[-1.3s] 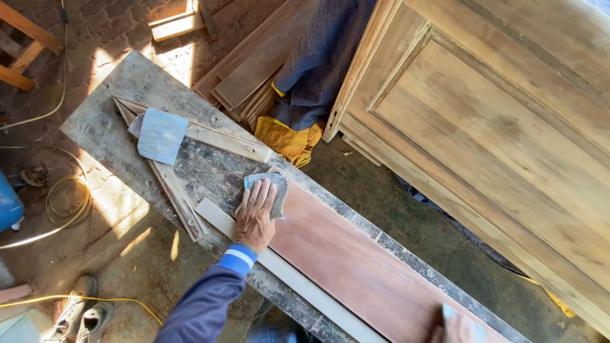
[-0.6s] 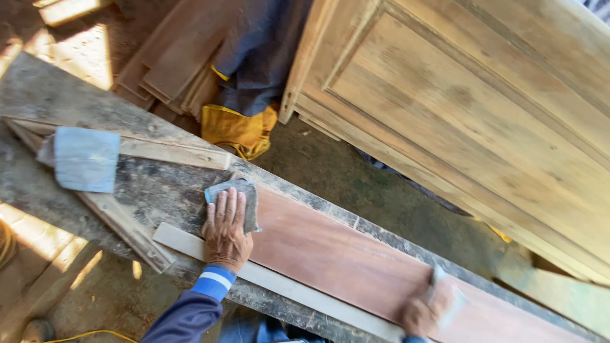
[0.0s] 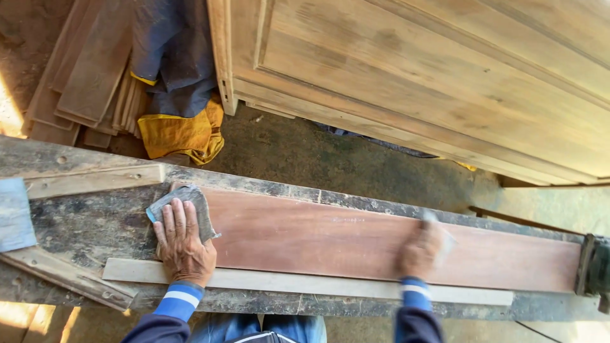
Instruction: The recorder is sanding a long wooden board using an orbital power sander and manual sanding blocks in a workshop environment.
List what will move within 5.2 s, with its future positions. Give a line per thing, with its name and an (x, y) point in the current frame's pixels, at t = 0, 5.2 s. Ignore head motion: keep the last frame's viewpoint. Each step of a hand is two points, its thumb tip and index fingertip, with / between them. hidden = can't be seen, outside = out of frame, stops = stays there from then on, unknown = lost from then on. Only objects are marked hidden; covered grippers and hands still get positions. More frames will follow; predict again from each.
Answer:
worn grey-blue folded sandpaper: (182, 212) (210, 259)
left hand: (208, 232)/(188, 203) (235, 264)/(215, 252)

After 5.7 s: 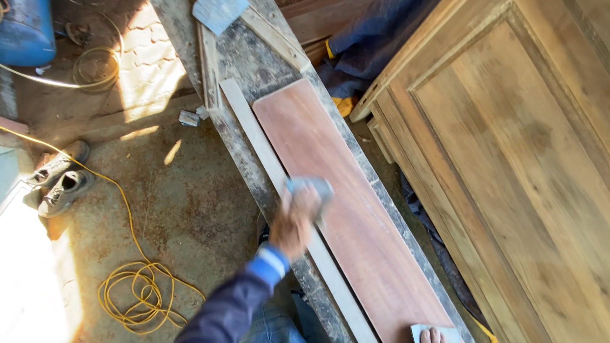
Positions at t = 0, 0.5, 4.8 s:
worn grey-blue folded sandpaper: (310, 196) (361, 293) (375, 208)
left hand: (311, 214)/(319, 193) (349, 300)/(362, 281) (368, 215)/(382, 194)

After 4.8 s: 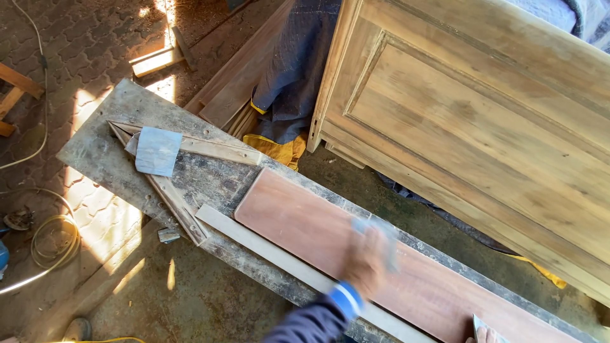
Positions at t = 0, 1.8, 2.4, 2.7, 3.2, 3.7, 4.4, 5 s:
worn grey-blue folded sandpaper: (376, 242) (287, 227) (338, 239) (333, 236) (390, 296) (396, 311) outside outside
pale blue folded sandpaper: hidden hidden (492, 334) (463, 328) outside outside outside outside
left hand: (374, 251)/(375, 228) (292, 235)/(284, 215) (341, 258)/(347, 235) (321, 253)/(342, 237) (364, 300)/(394, 293) (381, 313)/(407, 312) outside outside

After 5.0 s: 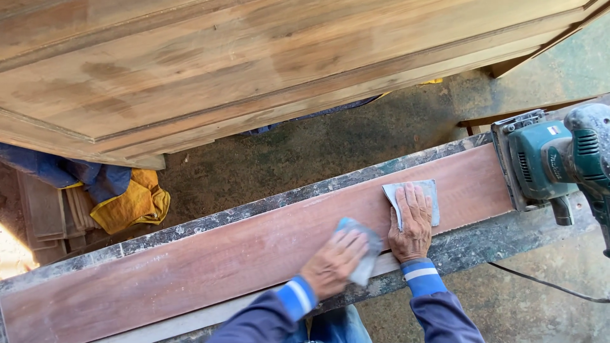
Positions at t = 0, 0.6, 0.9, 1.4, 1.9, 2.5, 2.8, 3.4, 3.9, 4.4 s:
worn grey-blue folded sandpaper: (359, 249) (341, 246) (372, 244) (392, 245) (340, 259) (301, 261) (380, 235) (393, 235) (348, 250) (318, 260)
pale blue folded sandpaper: (412, 202) (457, 197) stops
left hand: (349, 264)/(363, 240) (337, 260)/(349, 237) (360, 261)/(371, 239) (377, 261)/(391, 239) (332, 272)/(346, 252) (290, 272)/(310, 254) (369, 248)/(383, 232) (381, 254)/(394, 233) (343, 265)/(355, 245) (312, 280)/(328, 255)
right hand: (393, 209)/(399, 189) (435, 204)/(441, 184) stops

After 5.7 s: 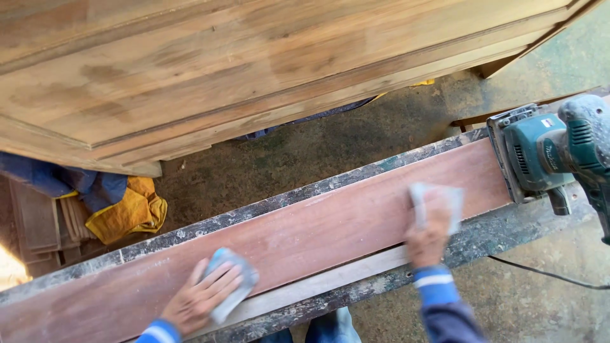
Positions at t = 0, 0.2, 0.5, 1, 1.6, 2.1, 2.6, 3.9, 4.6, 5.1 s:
worn grey-blue folded sandpaper: (231, 281) (207, 291) (213, 288) (218, 286) (256, 265) (277, 242) (336, 211) (301, 231) (264, 270) (328, 257)
pale blue folded sandpaper: (437, 205) (284, 280) (426, 231) (336, 228) (407, 224) (419, 218) (425, 221) (427, 220) (427, 220) (432, 223)
left hand: (226, 294)/(241, 278) (193, 307)/(215, 287) (200, 307)/(221, 285) (207, 306)/(222, 290) (256, 273)/(264, 261) (267, 251)/(287, 233) (317, 229)/(340, 208) (292, 243)/(310, 224) (266, 282)/(276, 256) (314, 273)/(327, 253)
right hand: (410, 217)/(416, 196) (298, 292)/(292, 259) (393, 232)/(396, 218) (329, 241)/(318, 216) (385, 227)/(390, 209) (397, 218)/(412, 202) (400, 218)/(418, 204) (402, 216)/(421, 203) (403, 216)/(421, 203) (408, 218)/(425, 208)

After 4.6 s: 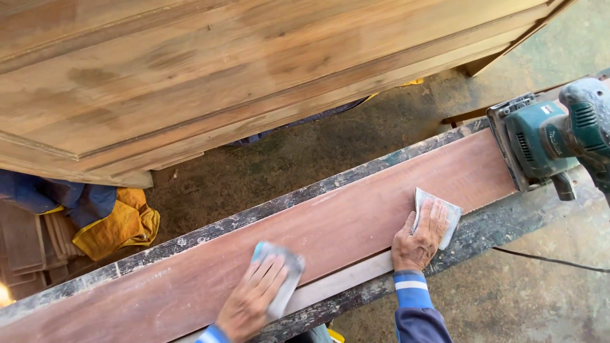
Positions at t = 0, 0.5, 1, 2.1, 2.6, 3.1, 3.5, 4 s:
worn grey-blue folded sandpaper: (277, 275) (341, 258) (99, 337) (186, 292) (181, 305) (246, 289) (297, 273) (283, 285)
pale blue folded sandpaper: (437, 216) (441, 219) (170, 270) (338, 259) (370, 255) stops
left hand: (280, 288)/(290, 261) (328, 276)/(340, 255) outside/(99, 330) (190, 311)/(194, 284) (182, 320)/(192, 294) (238, 308)/(248, 283) (288, 291)/(293, 271) (276, 306)/(286, 282)
right hand: (412, 214)/(429, 201) (417, 215)/(433, 205) (192, 289)/(170, 254) (315, 258)/(330, 241) (346, 258)/(356, 239) stops

